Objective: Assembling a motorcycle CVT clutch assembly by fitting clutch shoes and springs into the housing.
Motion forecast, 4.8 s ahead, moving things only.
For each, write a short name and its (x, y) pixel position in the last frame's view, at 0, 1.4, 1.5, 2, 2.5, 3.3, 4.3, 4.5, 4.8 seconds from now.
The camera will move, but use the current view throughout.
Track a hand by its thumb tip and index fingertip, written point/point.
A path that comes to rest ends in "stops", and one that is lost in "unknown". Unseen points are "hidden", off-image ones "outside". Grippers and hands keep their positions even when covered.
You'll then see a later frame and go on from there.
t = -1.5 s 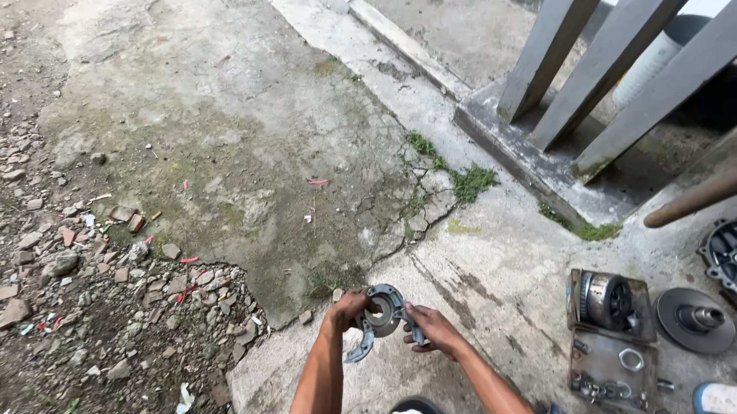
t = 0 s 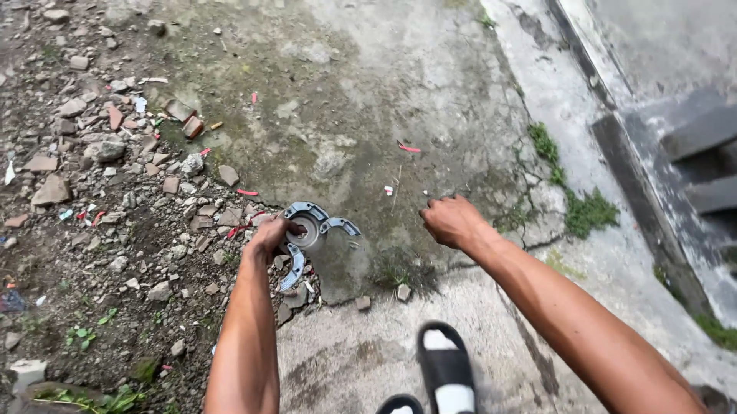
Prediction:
three-shoe centrifugal clutch assembly: (302, 231) (326, 210) (330, 203) (339, 202) (353, 216) (379, 170) (393, 142) (381, 138) (364, 153)
small clutch spring: hidden hidden hidden hidden (418, 130) (461, 91) (458, 108) (438, 112) hidden
left hand: (295, 235)/(292, 226) (324, 209)/(318, 198) (328, 204)/(321, 193) (336, 203)/(327, 193) (353, 217)/(337, 205) (379, 170)/(368, 154) (386, 140)/(381, 132) (373, 136)/(369, 126) (359, 149)/(355, 144)
right hand: (429, 223)/(433, 218) (405, 200)/(402, 185) (409, 195)/(405, 179) (418, 180)/(416, 168) (422, 150)/(418, 134) (451, 93)/(453, 81) (449, 110)/(446, 101) (435, 114)/(429, 109) (417, 140)/(412, 134)

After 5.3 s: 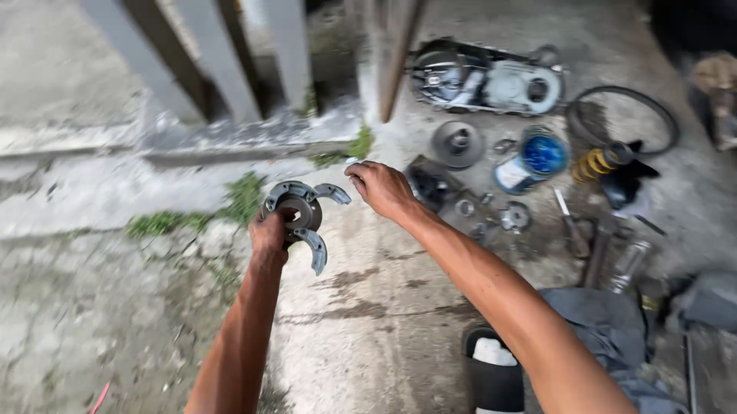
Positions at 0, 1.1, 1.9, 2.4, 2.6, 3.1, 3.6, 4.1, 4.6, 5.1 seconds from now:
three-shoe centrifugal clutch assembly: (295, 213) (382, 216) (392, 220) (398, 237) (403, 236) (409, 242) (409, 253) stops
small clutch spring: hidden (445, 195) (426, 191) (433, 231) (434, 230) (432, 233) hidden hidden hidden hidden
left hand: (292, 209)/(285, 207) (383, 211)/(371, 200) (396, 197)/(389, 207) (410, 215)/(400, 226) (418, 216)/(408, 227) (422, 220)/(414, 233) (425, 232)/(417, 240) (420, 236)/(413, 243) (420, 238)/(411, 239) (416, 242)/(402, 244)
right hand: (354, 180)/(348, 176) (430, 193)/(428, 184) (420, 195)/(417, 187) (438, 224)/(437, 215) (437, 228)/(434, 220) (433, 236)/(431, 227) (437, 253)/(434, 248) (434, 253)/(435, 240) (436, 244)/(428, 249) (422, 250)/(420, 247)

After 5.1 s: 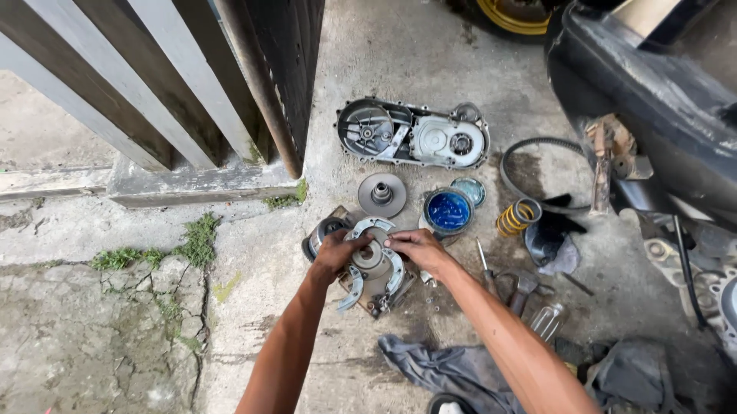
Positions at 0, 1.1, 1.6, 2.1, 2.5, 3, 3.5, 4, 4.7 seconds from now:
three-shoe centrifugal clutch assembly: (370, 253) (374, 229) (371, 221) (343, 249) (352, 258) (355, 258) (367, 270) stops
left hand: (378, 238)/(366, 241) (309, 214)/(324, 238) (353, 218)/(354, 220) (336, 248)/(332, 247) (343, 261)/(339, 256) (345, 261)/(342, 258) (363, 266)/(361, 260) (368, 268)/(363, 262) (368, 271)/(362, 265)
right hand: (384, 246)/(383, 243) (397, 221)/(394, 224) (390, 231)/(391, 237) (420, 265)/(414, 262) (420, 281)/(422, 278) (413, 277)/(414, 278) (398, 254)/(396, 250) (391, 257)/(389, 252) (389, 267)/(388, 261)

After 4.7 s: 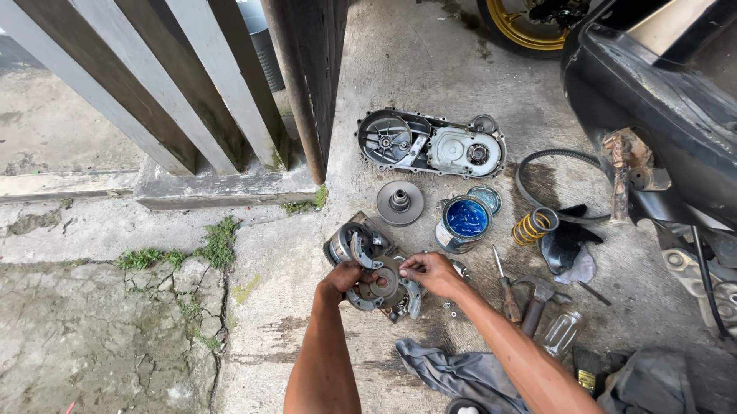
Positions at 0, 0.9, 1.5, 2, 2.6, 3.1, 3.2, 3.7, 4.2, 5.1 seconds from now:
three-shoe centrifugal clutch assembly: (382, 281) (385, 281) (385, 282) (387, 280) (386, 275) (385, 242) (390, 243) (408, 245) (405, 250) (400, 251)
left hand: (381, 279)/(376, 273) (379, 278)/(374, 272) (384, 276)/(377, 273) (385, 274)/(379, 271) (376, 271)/(374, 265) (375, 242)/(367, 245) (379, 244)/(370, 247) (401, 244)/(392, 248) (396, 246)/(389, 253) (339, 223)/(359, 212)
right hand: (402, 276)/(401, 270) (406, 274)/(400, 268) (406, 277)/(404, 273) (407, 270)/(405, 271) (405, 268)/(404, 263) (418, 236)/(404, 246) (427, 228)/(406, 241) (455, 223)/(440, 227) (444, 212)/(401, 216) (440, 227)/(413, 236)

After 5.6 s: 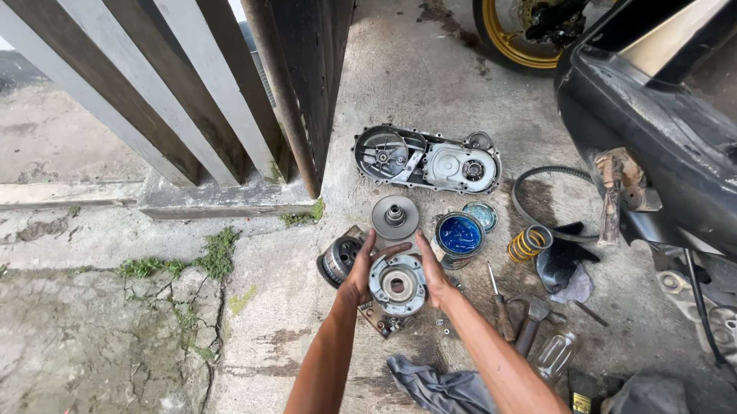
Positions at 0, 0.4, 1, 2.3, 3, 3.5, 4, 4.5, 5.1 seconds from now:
left hand: (370, 230)/(406, 244) (385, 239)/(410, 255) (345, 243)/(378, 238) (360, 262)/(384, 248) (379, 264)/(400, 244) (347, 260)/(381, 247) (361, 252)/(386, 245) (353, 258)/(377, 249) (366, 253)/(381, 238)
right hand: (430, 233)/(411, 251) (396, 225)/(400, 259) (430, 229)/(391, 236) (432, 243)/(411, 248) (419, 251)/(404, 245) (433, 254)/(403, 239) (435, 242)/(398, 241) (433, 254)/(410, 242) (459, 240)/(414, 231)

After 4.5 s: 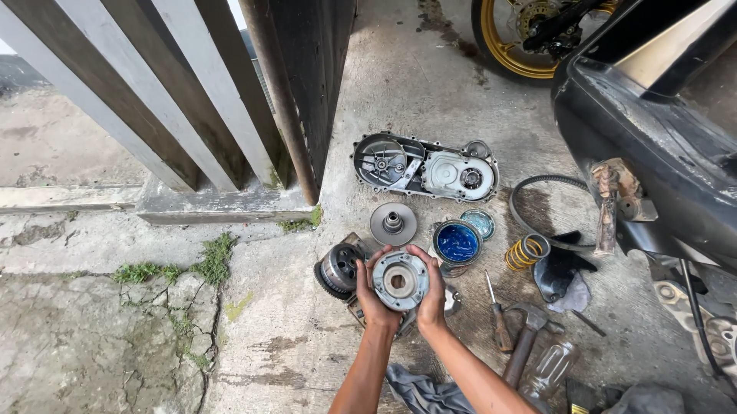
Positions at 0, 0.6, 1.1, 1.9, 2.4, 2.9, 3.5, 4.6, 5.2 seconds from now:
three-shoe centrifugal clutch assembly: (398, 281) (406, 279) (393, 281) (395, 264) (399, 270) (405, 269) (402, 272) (392, 259) (401, 275)
left hand: (354, 261)/(378, 252) (368, 256)/(382, 242) (362, 272)/(376, 265) (397, 250)/(373, 256) (393, 244)/(394, 269) (414, 304)/(389, 241) (410, 311)/(388, 250) (374, 259)/(386, 266) (356, 257)/(392, 261)
right hand: (434, 259)/(411, 247) (460, 245)/(415, 235) (405, 255)/(402, 251) (404, 262)/(402, 267) (398, 249)/(413, 273) (413, 307)/(416, 242) (414, 306)/(413, 245) (406, 265)/(407, 254) (400, 310)/(419, 254)

